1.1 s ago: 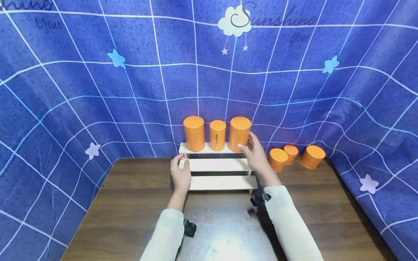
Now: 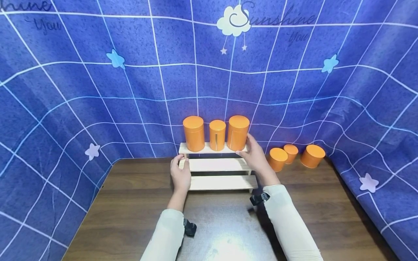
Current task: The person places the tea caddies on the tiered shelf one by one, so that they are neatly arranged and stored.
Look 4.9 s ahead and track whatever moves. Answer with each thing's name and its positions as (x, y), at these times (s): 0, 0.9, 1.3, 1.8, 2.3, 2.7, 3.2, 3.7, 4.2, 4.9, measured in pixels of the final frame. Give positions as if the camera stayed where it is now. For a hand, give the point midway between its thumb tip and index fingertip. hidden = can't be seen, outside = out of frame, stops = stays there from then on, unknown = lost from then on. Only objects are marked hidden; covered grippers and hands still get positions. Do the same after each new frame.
short wide orange tea caddy: (277, 159) (277, 159) (277, 159) (277, 159) (277, 159) (277, 159) (276, 158) (276, 159) (276, 158) (274, 151)
right hand: (235, 141) (237, 141) (237, 141) (242, 146) (266, 147) (275, 153) (274, 158) (275, 158) (277, 155) (277, 146)

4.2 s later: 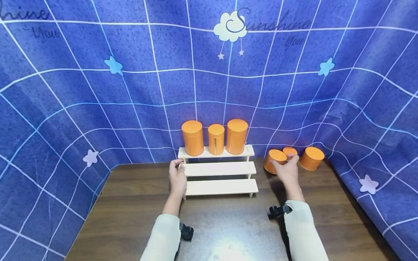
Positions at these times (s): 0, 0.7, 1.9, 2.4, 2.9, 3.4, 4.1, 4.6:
short wide orange tea caddy: (275, 161) (272, 154) (263, 152) (256, 153) (247, 155) (238, 158) (225, 164) (214, 169)
right hand: (276, 158) (276, 149) (264, 146) (258, 147) (248, 150) (238, 153) (223, 161) (212, 167)

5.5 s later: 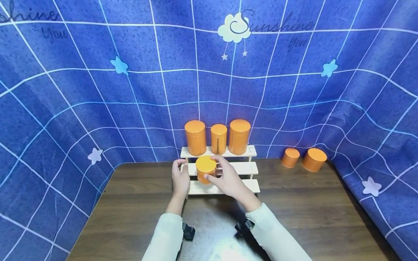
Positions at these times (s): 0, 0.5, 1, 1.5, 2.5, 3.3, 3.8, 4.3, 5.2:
short wide orange tea caddy: (206, 169) (201, 167) (201, 166) (200, 165) stops
right hand: (203, 166) (198, 165) (199, 166) (198, 168) (197, 168) (197, 167) (200, 167) (204, 168) (226, 164)

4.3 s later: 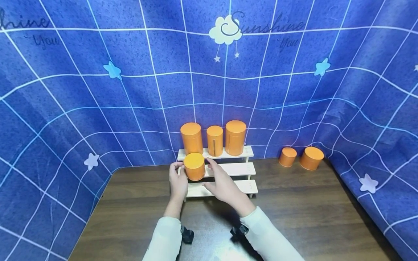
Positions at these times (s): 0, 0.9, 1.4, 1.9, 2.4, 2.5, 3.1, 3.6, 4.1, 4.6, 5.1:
small orange tea caddy: (287, 157) (287, 157) (287, 157) (287, 157) (287, 157) (287, 157) (287, 157) (287, 158) (288, 160) (285, 154) (280, 147)
right hand: (201, 170) (223, 165) (239, 158) (256, 149) (272, 148) (274, 148) (281, 154) (283, 160) (285, 161) (286, 151) (280, 143)

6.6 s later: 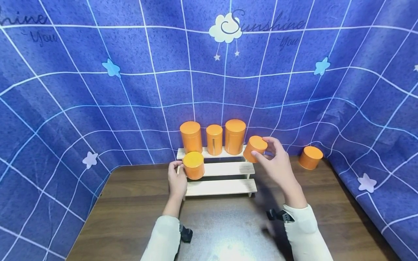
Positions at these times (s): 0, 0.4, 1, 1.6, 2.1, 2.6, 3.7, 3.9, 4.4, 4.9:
small orange tea caddy: (255, 149) (249, 151) (241, 153) (235, 156) (228, 160) (221, 166) (215, 164) stops
right hand: (254, 146) (247, 148) (239, 151) (233, 154) (225, 159) (218, 164) (212, 163) stops

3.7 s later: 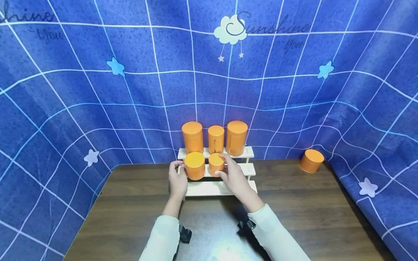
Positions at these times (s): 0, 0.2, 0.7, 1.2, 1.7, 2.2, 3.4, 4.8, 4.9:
right hand: (213, 163) (213, 163) (213, 163) (213, 164) (216, 164) (217, 165) (222, 164) (283, 153) (285, 153)

